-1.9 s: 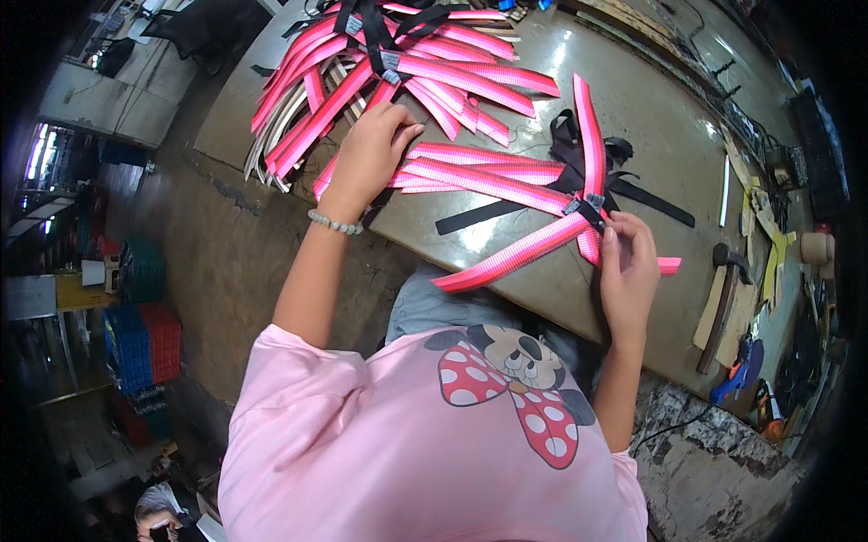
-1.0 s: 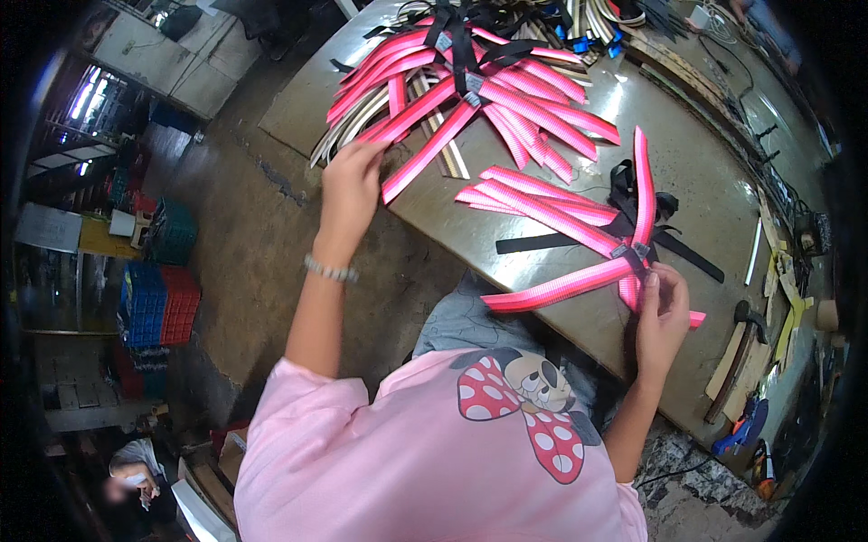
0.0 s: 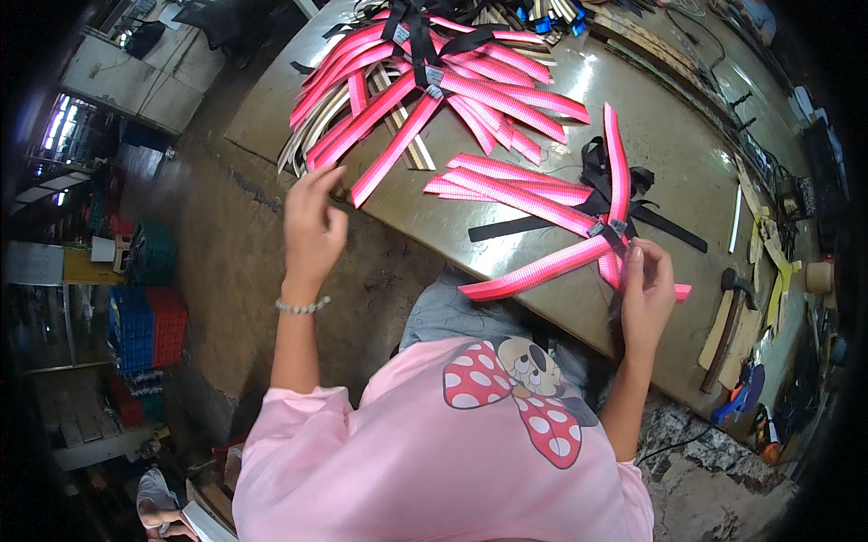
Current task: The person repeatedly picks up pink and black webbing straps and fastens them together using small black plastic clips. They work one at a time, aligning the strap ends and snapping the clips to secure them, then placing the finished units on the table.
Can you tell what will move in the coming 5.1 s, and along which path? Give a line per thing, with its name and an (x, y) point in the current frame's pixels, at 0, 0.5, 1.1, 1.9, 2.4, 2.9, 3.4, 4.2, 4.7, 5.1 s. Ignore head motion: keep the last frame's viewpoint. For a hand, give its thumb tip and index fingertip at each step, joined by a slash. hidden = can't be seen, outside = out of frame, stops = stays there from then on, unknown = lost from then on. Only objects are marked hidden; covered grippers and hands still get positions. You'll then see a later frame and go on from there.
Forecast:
pink and black webbing strap: (610, 233) (611, 235) (664, 193) (427, 35) (385, 28) (392, 13) stops
pink and black webbing strap: hidden hidden (611, 229) (611, 229) (611, 229) (611, 229) (615, 226) (624, 246) (630, 241) (609, 227)
left hand: (333, 220)/(341, 186) (393, 219)/(407, 188) (630, 186)/(648, 153) (413, 69)/(397, 39) (402, 109)/(367, 36) (396, 75)/(376, 20) (587, 244)/(591, 186) (593, 273)/(609, 240) (598, 246)/(592, 237) (575, 266)/(563, 238)
right hand: (636, 251)/(635, 246) (639, 252)/(637, 245) (705, 331)/(703, 324) (694, 324)/(692, 318) (682, 322)/(684, 318) (680, 323)/(684, 316) (678, 322)/(682, 314) (732, 280)/(730, 290) stops

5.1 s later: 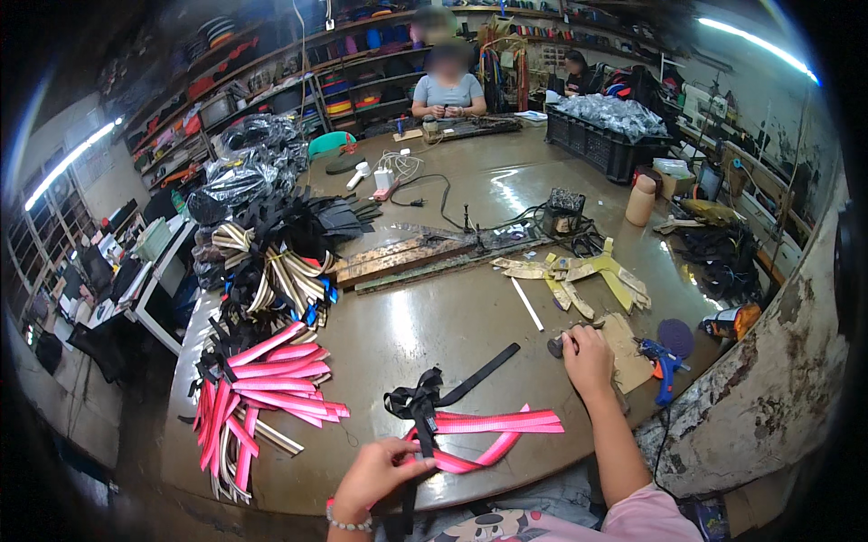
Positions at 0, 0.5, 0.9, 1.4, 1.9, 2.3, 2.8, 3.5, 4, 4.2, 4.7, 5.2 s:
pink and black webbing strap: (423, 427) (404, 424) (419, 423) (418, 421) (415, 422) (420, 424) (417, 427) (417, 427) (413, 426) (413, 426) (415, 430) (424, 424)
left hand: (431, 462)/(415, 451) (401, 426)/(401, 423) (409, 417)/(404, 419) (409, 413)/(406, 413) (405, 412)/(402, 417) (376, 408)/(374, 415) (421, 436)/(411, 416) (415, 433)/(415, 437) (410, 434)/(411, 438) (409, 433)/(410, 436) (395, 463)/(385, 451) (429, 438)/(421, 433)
right hand: (569, 335)/(573, 337) (567, 334)/(569, 332) (575, 334)/(578, 333) (474, 391)/(470, 393) (425, 414)/(432, 416) (426, 410)/(435, 412) (439, 402)/(440, 405) (430, 420)/(434, 420) (424, 429)/(430, 426) (420, 429)/(428, 423) (447, 407)/(451, 408) (440, 424)/(442, 420)

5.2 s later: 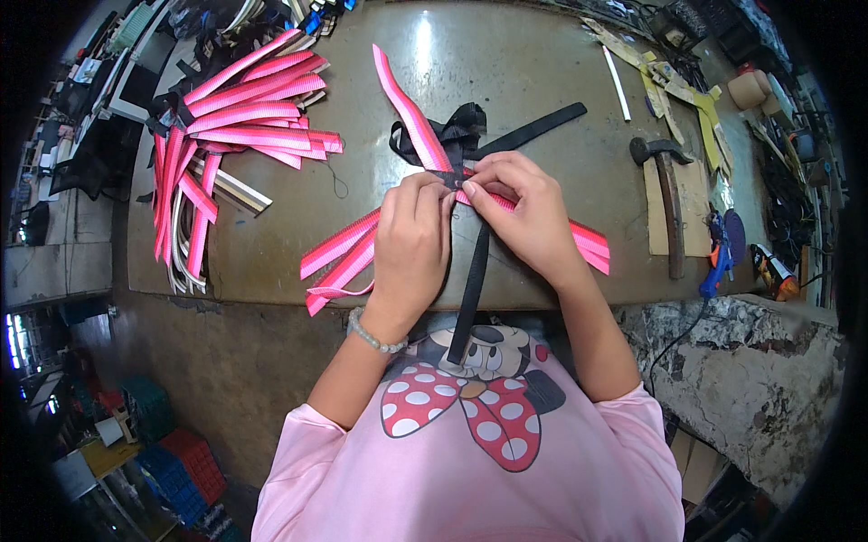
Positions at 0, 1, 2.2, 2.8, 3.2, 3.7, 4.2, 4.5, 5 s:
pink and black webbing strap: (454, 180) (448, 178) (166, 127) stops
pink and black webbing strap: (475, 190) (475, 190) (445, 183) (450, 183) (446, 183) (450, 178) (457, 186) (450, 188) (444, 184)
left hand: (451, 203)/(441, 194) (420, 165)/(448, 139) (424, 178)/(417, 178) (373, 175)/(372, 178) (366, 172)/(368, 179) (441, 213)/(425, 181) (425, 196)/(427, 194) (425, 195)/(420, 198) (429, 197)/(421, 201)
right hand: (473, 187)/(475, 181) (527, 157)/(528, 154) (449, 171)/(462, 174) (445, 168)/(461, 174) (439, 171)/(454, 170) (474, 150)/(476, 154) (525, 176)/(520, 179) (458, 158)/(456, 165) (450, 176)/(454, 177)

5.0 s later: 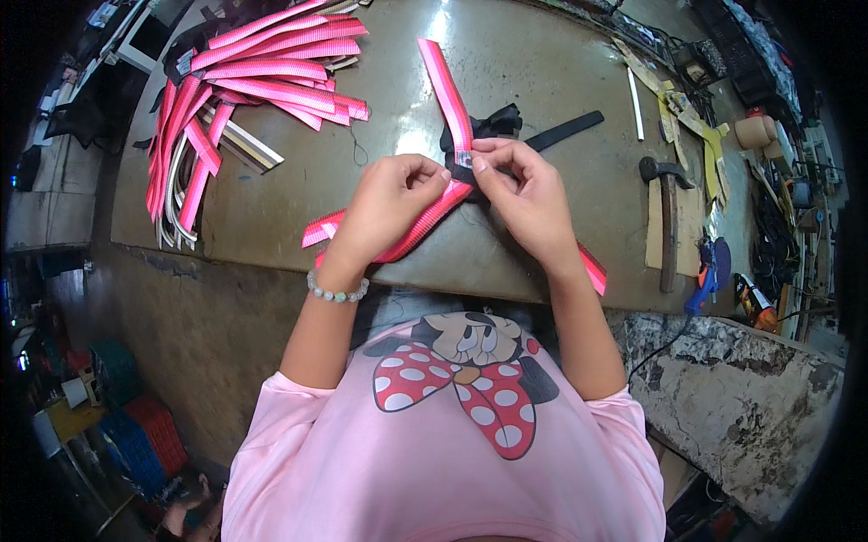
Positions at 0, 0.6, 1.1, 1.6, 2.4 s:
pink and black webbing strap: (462, 169) (455, 174) (462, 173) (463, 177) (476, 181)
left hand: (447, 179)/(436, 182) (437, 179)/(428, 187) (449, 187)/(430, 186) (401, 162)/(392, 163) (463, 196)/(458, 184)
right hand: (474, 161)/(476, 163) (458, 173)/(470, 174) (474, 161)/(478, 165) (475, 173)/(476, 177) (501, 186)/(501, 186)

